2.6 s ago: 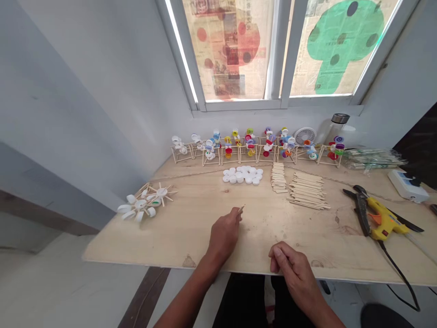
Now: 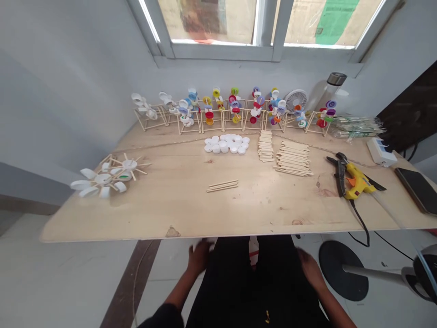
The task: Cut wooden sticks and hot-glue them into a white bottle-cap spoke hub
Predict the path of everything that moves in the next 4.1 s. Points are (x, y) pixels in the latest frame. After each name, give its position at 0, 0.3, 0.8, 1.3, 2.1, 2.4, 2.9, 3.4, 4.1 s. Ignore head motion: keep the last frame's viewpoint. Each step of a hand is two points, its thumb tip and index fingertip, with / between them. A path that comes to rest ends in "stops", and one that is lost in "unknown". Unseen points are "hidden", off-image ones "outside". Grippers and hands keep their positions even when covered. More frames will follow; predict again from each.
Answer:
white bottle cap with center hole: (208, 149) (208, 149) (208, 149) (208, 149) (206, 150) (204, 150) (204, 149) (201, 157) (193, 160)
long wooden stick: (223, 189) (223, 189) (233, 177) (236, 171) (230, 173) stops
pair of long wooden sticks: (223, 184) (223, 184) (233, 175) (236, 169) (230, 171) stops
left hand: (214, 244)/(218, 241) (202, 266)/(212, 266) (223, 178)/(229, 177) (230, 167)/(235, 166) (207, 152)/(207, 143) (204, 152)/(203, 142) (203, 150)/(207, 141) (199, 159)/(202, 154) (222, 152)/(226, 151)
right hand: (288, 235)/(288, 226) (304, 231)/(300, 223) (239, 179)/(234, 175) (244, 168)/(239, 170) stops

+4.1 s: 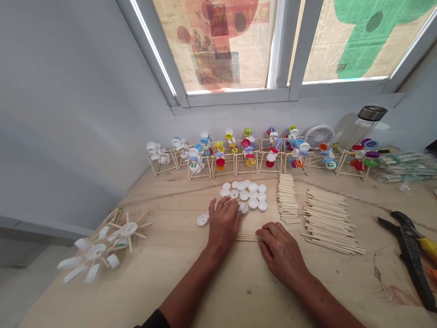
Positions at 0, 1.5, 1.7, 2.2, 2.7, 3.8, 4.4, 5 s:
white bottle cap with center hole: hidden (218, 199) (213, 209) stops
white bottle cap: (243, 208) (241, 219) stops
white bottle cap: hidden hidden hidden hidden hidden (234, 184) (245, 183) (234, 183)
left hand: (237, 211)/(241, 208) (218, 204)/(220, 196) (212, 198)/(211, 188) (218, 195)/(220, 189) (238, 191)/(245, 185) (227, 188)/(235, 187) (245, 188)/(250, 183) (231, 187)/(234, 182)

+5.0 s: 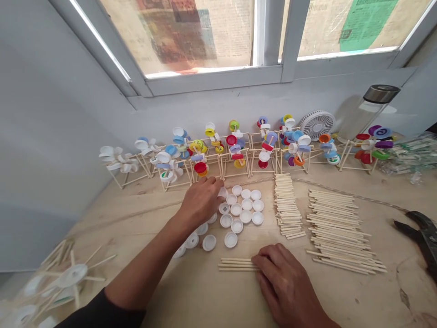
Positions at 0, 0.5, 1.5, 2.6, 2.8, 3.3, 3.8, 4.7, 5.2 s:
white bottle cap with center hole: (180, 251) (180, 251) (180, 251) (182, 281) (184, 314) outside outside outside outside
white bottle cap with center hole: (192, 241) (192, 241) (192, 241) (196, 260) (199, 295) outside outside stops
white bottle cap: (222, 192) (210, 196) (199, 216) stops
long wooden stick: (240, 270) (240, 270) (240, 270) (240, 270) (240, 270) (240, 270) (240, 270) (264, 285) (267, 293)
left hand: (219, 198)/(221, 191) (206, 201)/(209, 198) (251, 239)/(258, 221) (196, 267)/(198, 252) (197, 301)/(199, 281) outside/(235, 307) outside outside/(224, 325) outside/(225, 320)
right hand: (263, 272)/(258, 279) (264, 271)/(257, 278) (264, 273)/(258, 281) (260, 279)/(257, 274) (261, 279)/(257, 276) (283, 300)/(274, 293) outside/(300, 323) (281, 308)/(281, 309) (288, 317)/(286, 322)

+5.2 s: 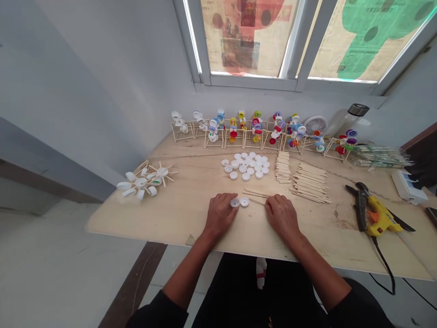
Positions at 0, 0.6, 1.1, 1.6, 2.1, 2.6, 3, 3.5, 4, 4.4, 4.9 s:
white bottle cap with center hole: (235, 202) (237, 206) (241, 212) (246, 218) (236, 212) (247, 211) (245, 215) (243, 209) (250, 207) (245, 208) (226, 202)
long wooden stick: (259, 202) (260, 215) (259, 215) (254, 220) (266, 214) (261, 216) (253, 215) (254, 206) (251, 194) (264, 202) (309, 206)
pair of long wooden sticks: (257, 193) (257, 193) (257, 193) (257, 193) (257, 193) (257, 193) (257, 193) (257, 193) (251, 191) (263, 199) (309, 204)
left hand: (235, 207)/(239, 197) (238, 212)/(237, 199) (241, 215)/(243, 205) (248, 224)/(249, 210) (238, 217)/(237, 207) (248, 218)/(251, 206) (245, 222)/(245, 211) (243, 216)/(243, 206) (248, 213)/(253, 204) (244, 214)/(247, 205) (227, 208)/(227, 199)
right hand: (269, 204)/(267, 208) (274, 216)/(272, 218) (274, 217)/(273, 219) (270, 219)/(268, 222) (279, 216)/(278, 219) (273, 220)/(269, 221) (259, 214)/(256, 212) (263, 204)/(262, 208) (261, 195)/(260, 196) (273, 202)/(272, 203) (319, 208)/(317, 209)

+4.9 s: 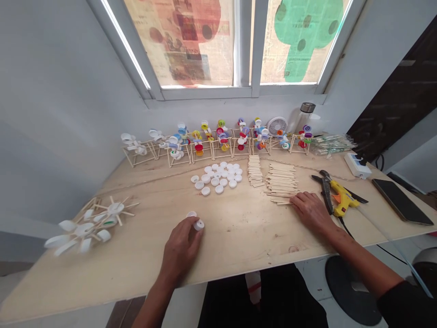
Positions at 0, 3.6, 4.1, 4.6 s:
white bottle cap with center hole: (199, 224) hidden (269, 171) (268, 172)
right hand: (293, 203)/(292, 204) (291, 193)/(290, 195) (291, 190)/(290, 193) (289, 189)/(288, 190)

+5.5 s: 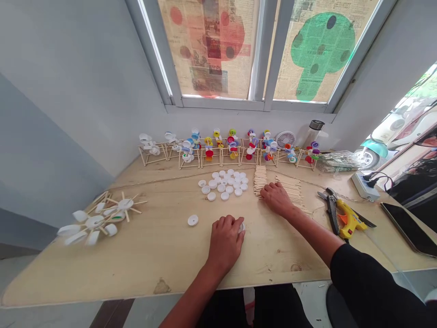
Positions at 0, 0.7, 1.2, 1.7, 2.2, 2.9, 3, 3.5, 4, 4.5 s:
short wooden stick: hidden (251, 221) (241, 229) (242, 229) (241, 231) (242, 228) (242, 229) (243, 229) (249, 229) (247, 236)
left hand: (240, 232)/(245, 222) (236, 233)/(236, 220) (232, 238)/(233, 226) (232, 237)/(232, 230) (234, 239)/(235, 234) (236, 238)/(236, 228) (235, 239)/(236, 229) (236, 240)/(237, 229) (239, 238)/(238, 226) (235, 241)/(236, 229)
right hand: (265, 195)/(265, 197) (256, 222)/(250, 220) (246, 229)/(240, 230) (247, 229)/(242, 229) (241, 231)/(238, 231) (243, 229)/(240, 232) (242, 228)/(241, 233) (242, 230)/(241, 234) (250, 228)/(248, 231) (251, 239)/(247, 239)

